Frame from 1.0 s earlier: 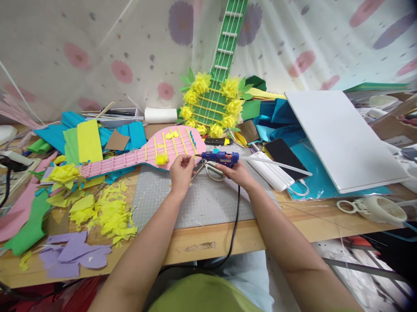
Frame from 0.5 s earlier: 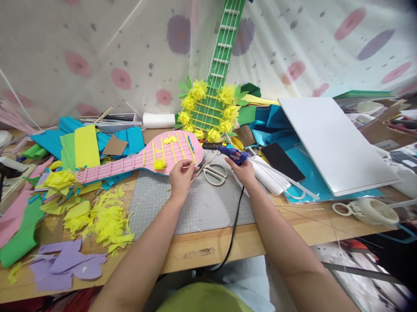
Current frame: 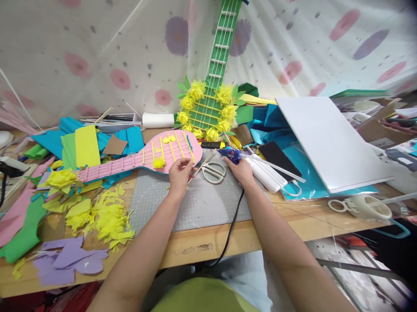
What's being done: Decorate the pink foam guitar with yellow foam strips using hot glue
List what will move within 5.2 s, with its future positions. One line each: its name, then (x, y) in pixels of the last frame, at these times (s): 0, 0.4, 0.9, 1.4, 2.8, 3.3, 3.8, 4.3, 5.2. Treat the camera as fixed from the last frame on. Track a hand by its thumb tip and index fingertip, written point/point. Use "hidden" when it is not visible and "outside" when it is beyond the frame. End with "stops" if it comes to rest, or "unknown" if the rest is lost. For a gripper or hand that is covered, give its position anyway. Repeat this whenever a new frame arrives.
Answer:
small yellow foam piece: (192, 160) (191, 158) (186, 155) (181, 153) (163, 162) stops
left hand: (195, 161)/(191, 161) (190, 161)/(187, 161) (185, 156)/(183, 156) (181, 155)/(180, 154) (162, 164)/(162, 162) stops
right hand: (226, 159)/(232, 161) (231, 168)/(243, 164) (189, 160)/(191, 159) (182, 155)/(183, 156) (167, 166)/(168, 162) unknown

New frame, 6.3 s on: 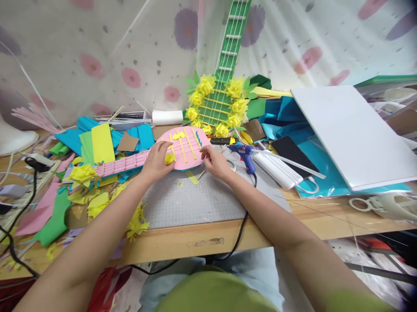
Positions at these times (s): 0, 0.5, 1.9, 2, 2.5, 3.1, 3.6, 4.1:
small yellow foam piece: hidden hidden (168, 147) (169, 146) (166, 141) (190, 145) (190, 150) (189, 151)
left hand: (173, 163)/(174, 146) (156, 136)/(154, 135) (167, 149)/(165, 149) (167, 149)/(165, 150) (165, 142)/(163, 142) (192, 151)/(188, 147) stops
right hand: (208, 160)/(199, 152) (212, 162)/(205, 157) (211, 160)/(209, 158) (212, 160)/(208, 158) (212, 159)/(209, 156) (190, 147)/(193, 143) (195, 154)/(197, 150) (217, 162)/(219, 163)

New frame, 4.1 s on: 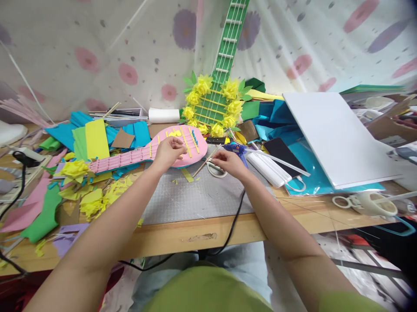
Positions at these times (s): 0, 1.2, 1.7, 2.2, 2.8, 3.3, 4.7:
blue hot glue gun: (238, 151) (226, 154) (224, 156) (225, 155) (240, 149) (241, 150) (236, 152)
small yellow foam piece: (185, 149) (197, 153) (197, 154) (199, 155) (197, 155) (140, 133) (156, 157)
left hand: (188, 149)/(181, 144) (197, 153)/(189, 152) (197, 154)/(189, 153) (199, 154)/(190, 153) (197, 154)/(188, 153) (142, 133)/(131, 133) (157, 161)/(151, 150)
right hand: (211, 160)/(213, 162) (219, 159)/(222, 167) (217, 161)/(221, 168) (217, 160)/(222, 168) (230, 151)/(229, 159) (233, 152)/(236, 158) (207, 166)/(204, 167)

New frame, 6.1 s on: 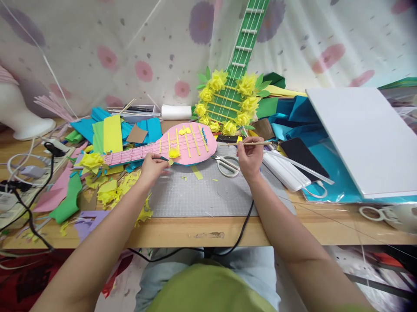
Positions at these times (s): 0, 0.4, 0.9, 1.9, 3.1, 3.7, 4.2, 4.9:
thin wooden stick: (251, 144) (252, 146) (254, 149) (224, 159) (212, 172) (209, 169) (208, 171) (207, 173)
small yellow foam piece: (171, 161) (172, 160) (173, 159) (173, 155) stops
left hand: (171, 164)/(160, 157) (173, 161)/(166, 159) (173, 159)/(170, 159) (169, 160)/(170, 160) (170, 157)/(174, 154) (174, 159)/(176, 154) (160, 157)/(163, 142) (160, 157)/(164, 144)
right hand: (239, 142)/(243, 140) (238, 144)/(242, 144) (241, 144)/(247, 147) (215, 158)/(210, 160) (199, 170)/(193, 170) stops

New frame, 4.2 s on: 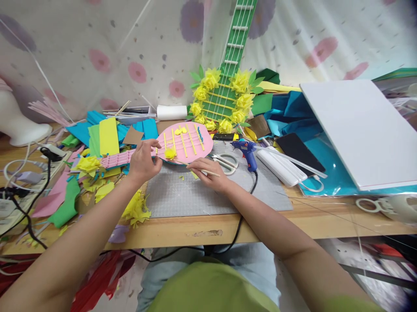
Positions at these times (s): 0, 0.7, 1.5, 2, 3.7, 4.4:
thin wooden stick: (203, 171) (201, 172) (202, 167) (203, 164) (213, 160) (213, 160)
left hand: (156, 158)/(158, 144) (156, 158)/(159, 145) (156, 157)/(159, 146) (157, 155)/(158, 144) (168, 142)/(168, 142) (173, 137)/(169, 135)
right hand: (194, 170)/(187, 170) (194, 171)/(187, 170) (196, 169)/(190, 168) (198, 166)/(193, 166) (246, 160)/(256, 164) (240, 145)/(238, 147)

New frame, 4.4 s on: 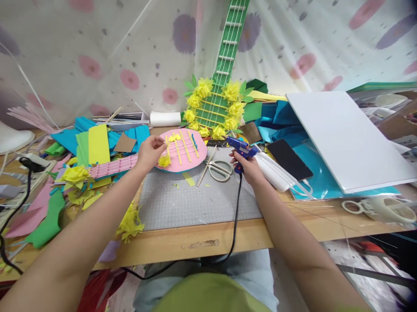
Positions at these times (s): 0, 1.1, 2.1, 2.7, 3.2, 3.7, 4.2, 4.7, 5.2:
blue hot glue gun: (242, 148) (228, 160) (226, 162) (226, 162) (226, 162) (240, 153) stops
thin wooden stick: (207, 166) (207, 166) (207, 166) (207, 166) (207, 166) (207, 166) (207, 166) (207, 166) (190, 167)
small yellow foam piece: (166, 143) (200, 160) (199, 161) (199, 160) (200, 161) (194, 157) (141, 151) (148, 166) (147, 167)
left hand: (167, 145)/(164, 143) (197, 161)/(195, 159) (197, 162)/(194, 160) (199, 163)/(195, 160) (198, 162)/(194, 160) (192, 157)/(186, 156) (141, 153)/(138, 150) (146, 166)/(139, 161) (148, 167)/(141, 162)
right hand: (234, 153)/(232, 154) (221, 167)/(221, 167) (219, 170)/(217, 165) (219, 169)/(217, 164) (219, 169)/(218, 165) (230, 158)/(233, 161) (231, 160)/(243, 157) (212, 174)/(207, 172) (207, 167)/(205, 169)

